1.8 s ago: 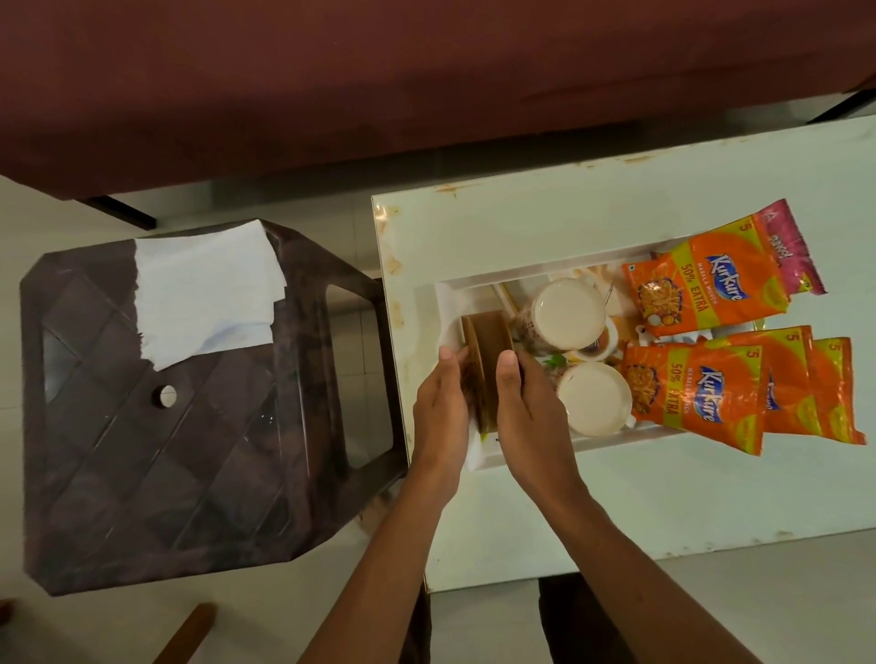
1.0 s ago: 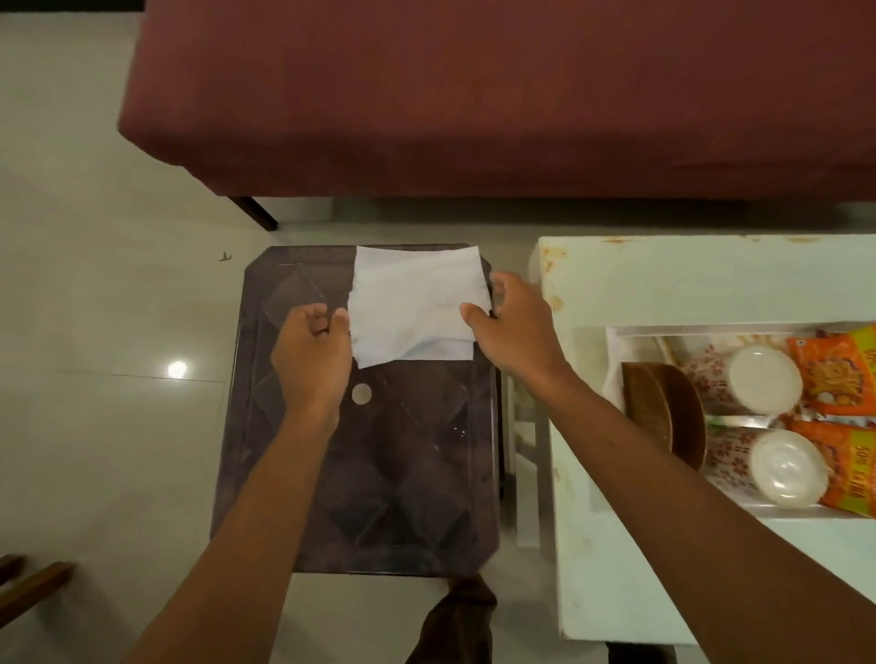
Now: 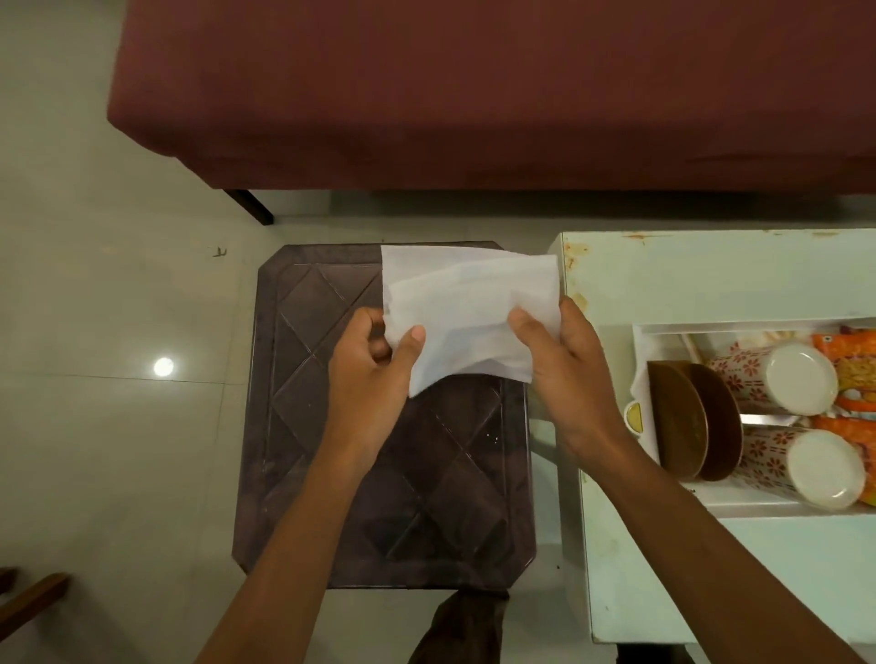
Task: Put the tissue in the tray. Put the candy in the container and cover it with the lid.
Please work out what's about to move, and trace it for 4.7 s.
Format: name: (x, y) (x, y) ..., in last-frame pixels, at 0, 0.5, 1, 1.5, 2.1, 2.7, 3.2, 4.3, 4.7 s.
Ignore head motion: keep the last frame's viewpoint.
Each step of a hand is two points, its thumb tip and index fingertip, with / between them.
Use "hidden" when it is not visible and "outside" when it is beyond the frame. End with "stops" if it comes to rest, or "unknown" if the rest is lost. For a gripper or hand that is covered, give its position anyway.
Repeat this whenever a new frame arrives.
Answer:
white tissue: (468, 312) (639, 421) (733, 420) (726, 412) (728, 420) (738, 430) stops
white serving tray: (764, 418) (764, 418) (764, 418) (764, 418) (764, 418) (764, 418) (764, 418) (822, 423) outside
left hand: (419, 325)/(407, 319) (628, 427)/(591, 404) (796, 425)/(720, 403) (744, 372)/(704, 380) (714, 391)/(689, 406) (633, 609)/(631, 597) (674, 429)/(642, 413) (690, 407)/(663, 393) (831, 403)/(797, 390)
right hand: (517, 307)/(525, 287) (691, 420)/(685, 393) (736, 521)/(755, 442) (744, 489)/(763, 461) (742, 489)/(748, 465) outside outside outside outside

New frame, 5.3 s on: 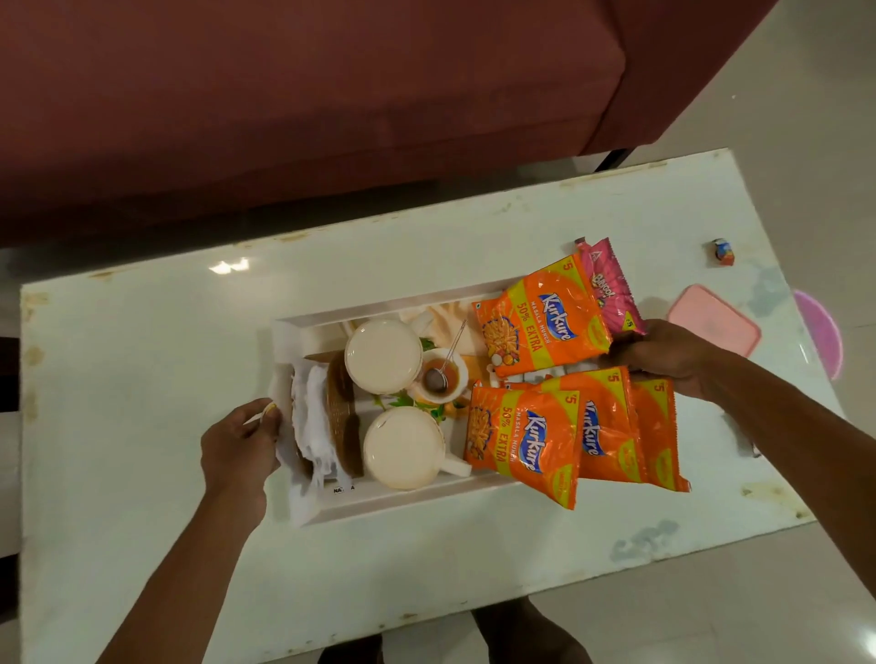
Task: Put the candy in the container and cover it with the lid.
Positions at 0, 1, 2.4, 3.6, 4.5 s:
clear plastic container: (705, 335) (705, 335) (729, 363) (695, 393) (695, 346)
pink container lid: (714, 322) (714, 322) (823, 358) (820, 320) (749, 324)
left hand: (276, 409)/(276, 399) (256, 480)/(237, 456) (841, 343)/(789, 308) (752, 387)/(743, 358) (762, 328)/(700, 313)
right hand: (592, 360)/(587, 349) (685, 365)/(672, 365) (853, 438)/(840, 286) (782, 368)/(831, 272) (762, 397)/(782, 382)

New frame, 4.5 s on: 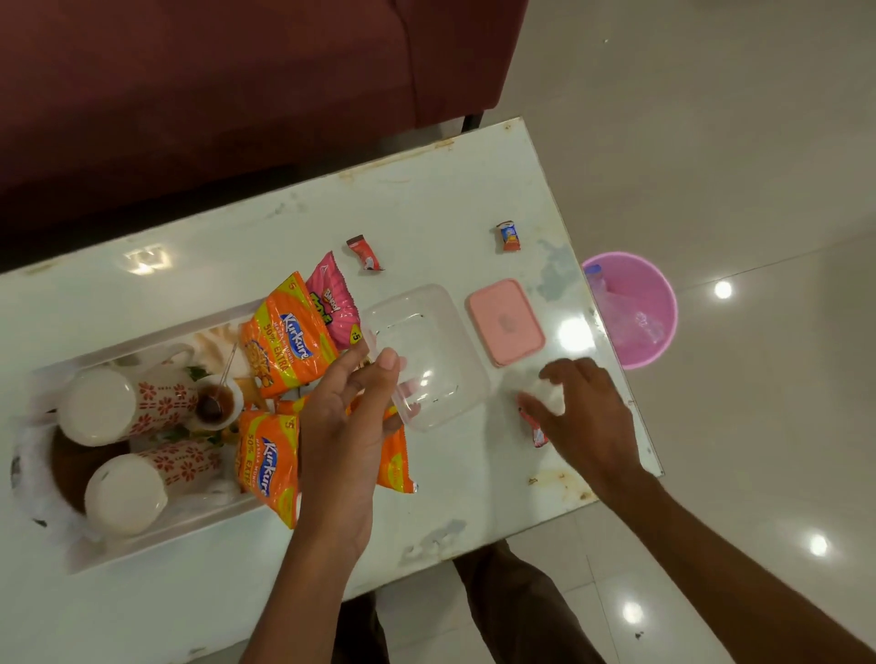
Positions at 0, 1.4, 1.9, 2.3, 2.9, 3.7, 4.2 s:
clear plastic container: (424, 356) (413, 377) (385, 356) (380, 374) (334, 401) (289, 409) (259, 397)
red wrapped candy: (534, 424) (356, 339) stops
blue wrapped candy: (508, 235) (503, 235) (478, 248) (484, 247) (320, 410) (199, 410) (199, 410)
red wrapped candy: (364, 253) (364, 253) (364, 253) (364, 253) (364, 253) (360, 252) (372, 233)
left hand: (392, 358)/(384, 333) (366, 365)/(376, 351) (336, 350)/(344, 333) (331, 372)/(340, 351) (284, 398)/(304, 374) (220, 428)/(259, 383) (192, 405)/(233, 374)
right hand: (519, 394)/(543, 374) (503, 240)/(516, 235) (501, 241)/(499, 243) (466, 243)/(481, 231) (327, 427)/(324, 389) (350, 239)/(377, 234) (346, 230)/(370, 221)

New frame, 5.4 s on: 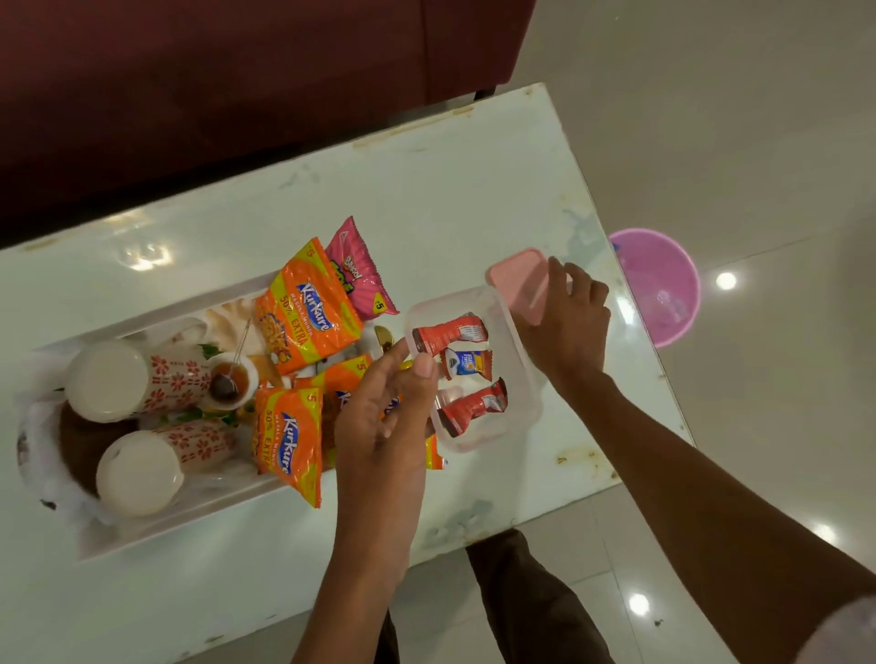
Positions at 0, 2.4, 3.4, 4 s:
clear plastic container: (472, 367) (441, 446) (455, 319) (424, 332)
pink container lid: (523, 283) (451, 430) (457, 313) (428, 327)
left hand: (432, 362)/(428, 334) (384, 392)/(388, 349) (311, 404)/(339, 366) (297, 426)/(316, 396)
right hand: (499, 313)/(556, 266) (495, 353)/(476, 357) (479, 290)/(482, 287) (443, 304)/(453, 299)

